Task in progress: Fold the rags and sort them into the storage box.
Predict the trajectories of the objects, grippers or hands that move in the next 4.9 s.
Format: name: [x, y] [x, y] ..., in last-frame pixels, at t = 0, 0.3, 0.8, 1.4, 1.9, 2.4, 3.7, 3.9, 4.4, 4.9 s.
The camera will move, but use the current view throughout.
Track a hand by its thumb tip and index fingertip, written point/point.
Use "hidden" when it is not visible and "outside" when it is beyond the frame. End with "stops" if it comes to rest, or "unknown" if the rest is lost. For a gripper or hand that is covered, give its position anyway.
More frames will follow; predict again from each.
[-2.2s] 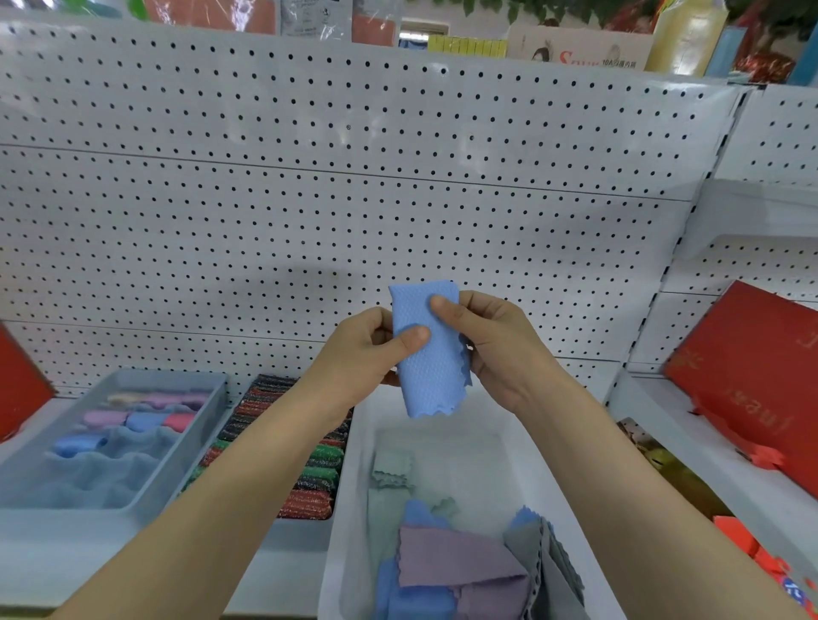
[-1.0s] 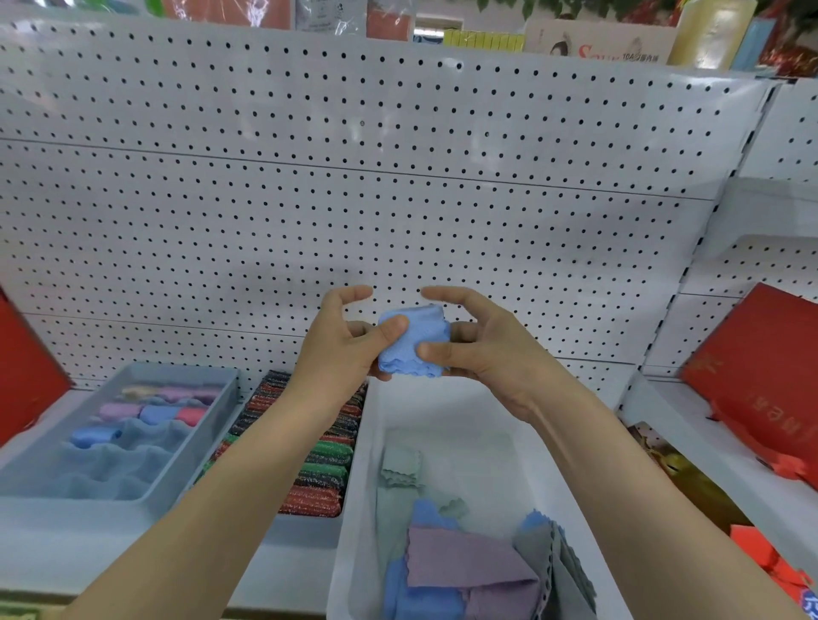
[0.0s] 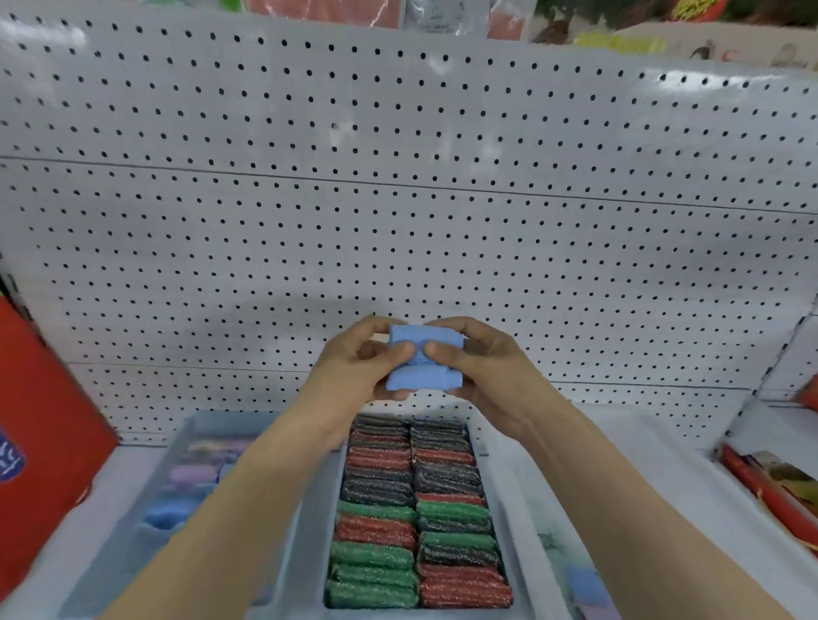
light blue rag: [424, 357] [307, 354] [237, 460] [221, 507] [206, 506] [229, 509] stops
pale green rag: hidden hidden hidden hidden hidden hidden [625, 450] [640, 442] [607, 426] [594, 433]
left hand: [406, 348]/[410, 337] [286, 334]/[294, 338] [177, 460]/[173, 447] [168, 478]/[173, 461] [166, 476]/[173, 464] [473, 461]/[462, 432] [583, 402]/[585, 388] [597, 386]/[600, 383] [573, 324]/[574, 326] [560, 301]/[509, 302]
right hand: [428, 348]/[425, 335] [321, 352]/[310, 337] [225, 468]/[237, 455] [229, 502]/[232, 497] [210, 503]/[221, 499] [521, 449]/[522, 432] [603, 426]/[615, 434] [617, 414]/[624, 422] [590, 393]/[582, 369] [582, 398]/[555, 386]

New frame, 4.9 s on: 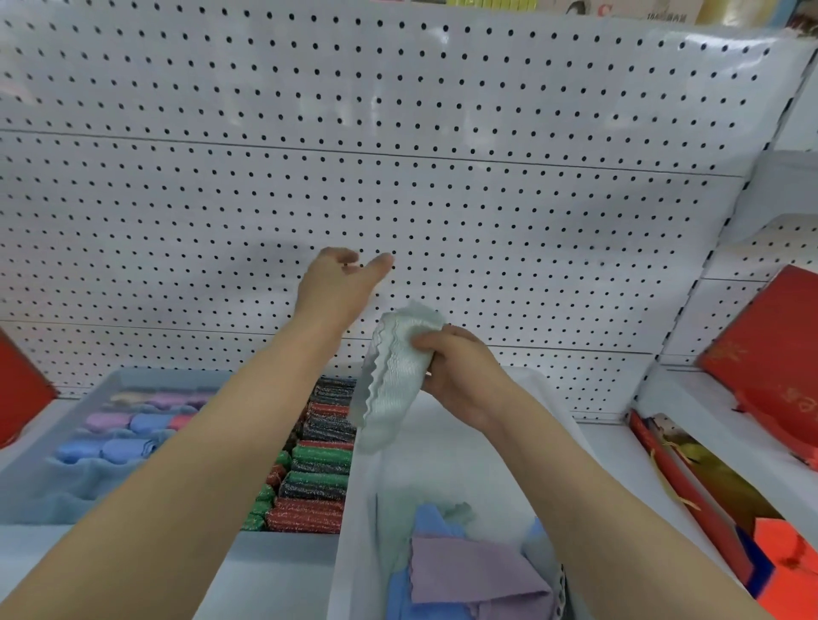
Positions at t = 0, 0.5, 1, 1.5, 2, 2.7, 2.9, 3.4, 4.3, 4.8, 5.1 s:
pale green rag: [392, 372] [412, 368] [418, 373] [414, 365] [427, 361] [423, 371] [424, 363] [421, 355] [391, 351] [267, 342] [129, 389]
left hand: [391, 255]/[362, 259] [430, 344]/[414, 336] [407, 330]/[379, 308] [406, 329]/[412, 317] [420, 326]/[417, 325] [411, 322]/[406, 320] [418, 338]/[417, 331] [407, 334]/[410, 323] [385, 343]/[380, 329] [253, 335]/[259, 322] [120, 392]/[134, 361]
right hand: [413, 346]/[394, 336] [435, 310]/[414, 314] [424, 338]/[431, 308] [419, 333]/[421, 315] [426, 325]/[431, 318] [433, 331]/[424, 331] [434, 324]/[426, 323] [430, 341]/[422, 330] [399, 340]/[391, 341] [273, 338]/[269, 326] [128, 408]/[135, 391]

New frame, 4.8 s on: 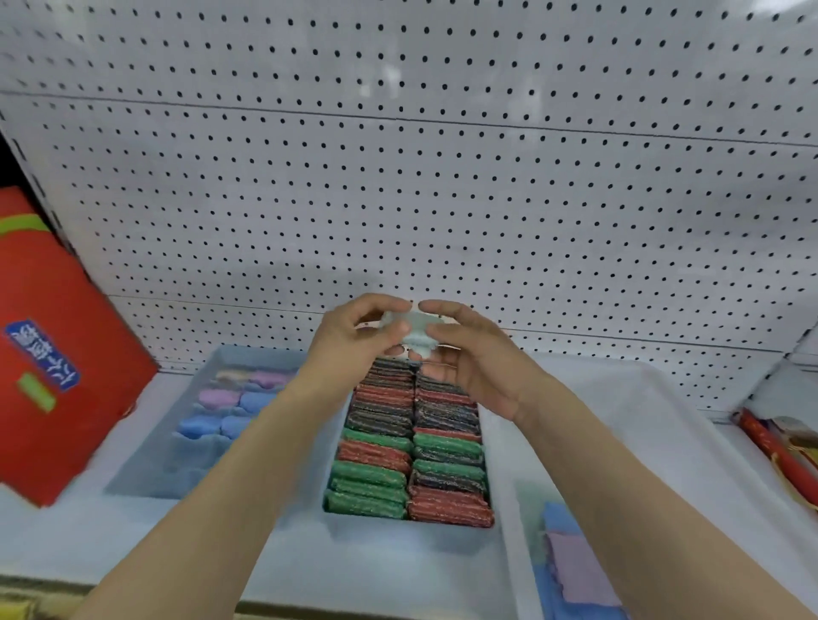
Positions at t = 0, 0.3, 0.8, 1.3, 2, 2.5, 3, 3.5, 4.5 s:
pale green rag: [417, 331] [270, 373] [278, 406] [287, 429] stops
purple rag: [582, 569] [582, 569] [582, 569] [582, 569] [582, 569] [613, 585] [579, 534] [546, 396] [542, 380]
left hand: [406, 324]/[409, 310] [263, 376]/[274, 345] [184, 414]/[188, 407] [181, 411]/[186, 401] [221, 385]/[207, 368] [527, 446]/[527, 436] [573, 441]/[553, 417] [618, 342]/[609, 336] [552, 315]/[537, 305]
right hand: [427, 327]/[418, 314] [273, 392]/[274, 375] [277, 417]/[286, 402] [294, 430]/[295, 424] [304, 389]/[310, 372] [582, 562]/[582, 547] [583, 480]/[586, 491] [626, 360]/[597, 349] [648, 365]/[610, 356]

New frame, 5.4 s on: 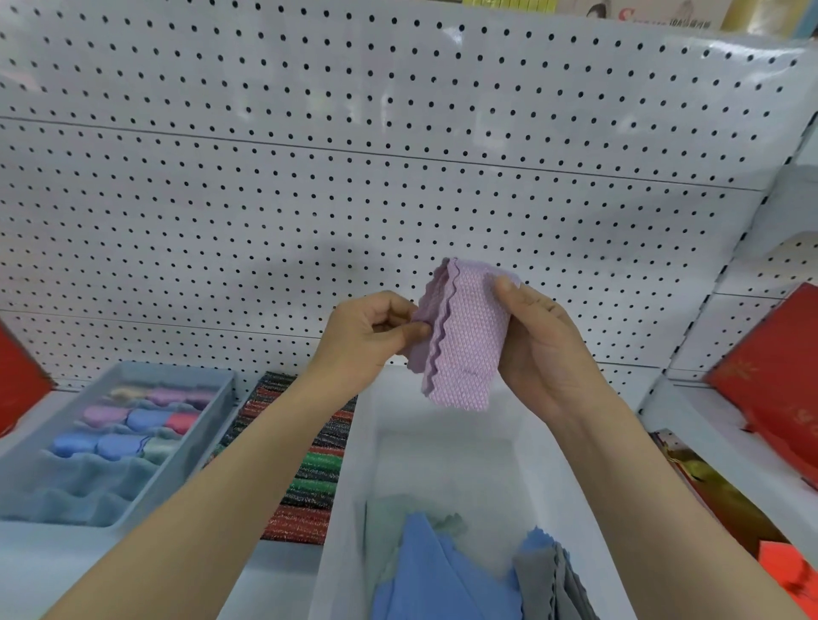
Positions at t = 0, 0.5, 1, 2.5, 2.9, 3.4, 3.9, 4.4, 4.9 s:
purple rag: [461, 332] [446, 341] [429, 347] [289, 335] [127, 343] [19, 437] [9, 468] [3, 473] outside
left hand: [420, 332]/[422, 323] [440, 329]/[433, 330] [413, 326]/[391, 304] [298, 314]/[315, 317] [178, 354]/[183, 319] [38, 443]/[51, 423] [36, 443]/[56, 429] [35, 441]/[50, 425] [25, 446]/[45, 430]
right hand: [494, 283]/[466, 286] [463, 301]/[444, 295] [442, 355]/[454, 297] [348, 316]/[328, 318] [189, 358]/[198, 344] [46, 462]/[76, 440] [64, 463]/[66, 458] [32, 475]/[48, 474] [31, 471]/[43, 468]

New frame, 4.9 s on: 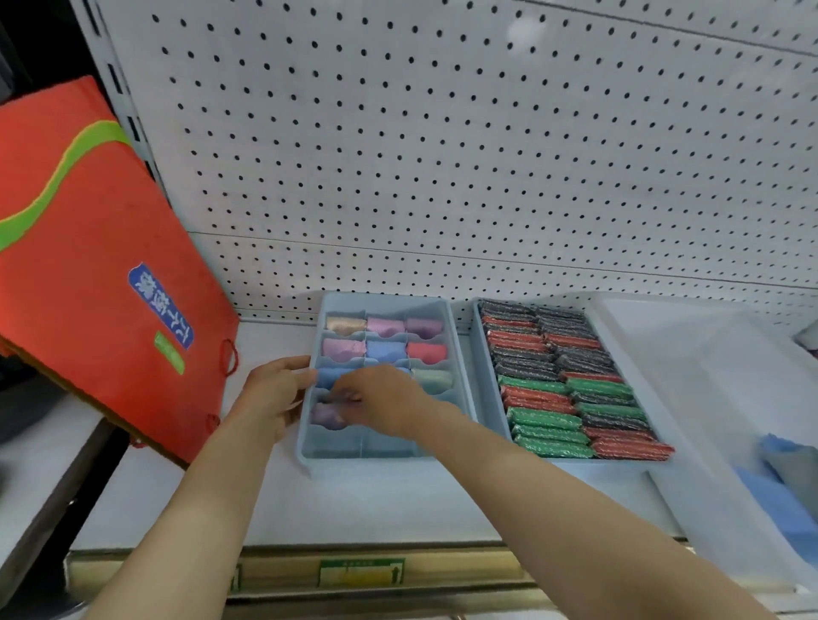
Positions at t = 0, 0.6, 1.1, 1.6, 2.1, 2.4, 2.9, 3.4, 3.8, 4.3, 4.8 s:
purple rag: [327, 413] [436, 428] stops
blue rag with dark speck: [780, 508] [780, 508] [805, 492] outside outside outside outside outside outside outside outside
left hand: [313, 384]/[324, 367] [694, 375]/[680, 345] [666, 382]/[658, 360] outside outside outside outside outside outside outside outside
right hand: [340, 408]/[337, 405] [705, 407]/[696, 393] [722, 426]/[742, 416] outside outside outside outside outside outside outside outside

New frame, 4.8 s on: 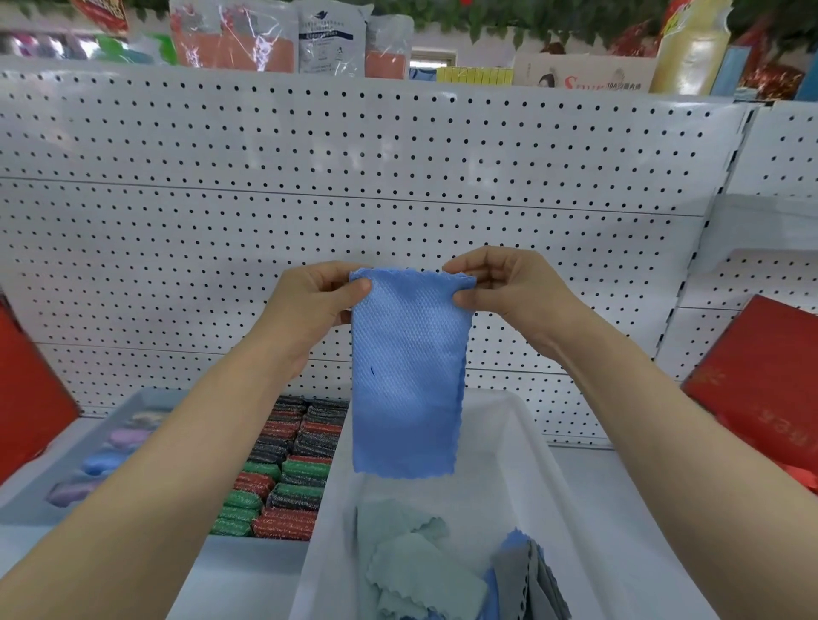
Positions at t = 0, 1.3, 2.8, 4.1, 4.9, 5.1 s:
blue rag with dark speck: [409, 371] [412, 390] [415, 376] [411, 354] [323, 360] [266, 345]
left hand: [367, 282]/[377, 275] [408, 266]/[411, 273] [386, 332]/[387, 321] [394, 340]/[385, 331] [313, 338]/[311, 342] [249, 332]/[253, 326]
right hand: [461, 306]/[450, 275] [416, 305]/[405, 293] [404, 354]/[397, 346] [424, 369]/[427, 318] [325, 346]/[328, 343] [270, 338]/[273, 330]

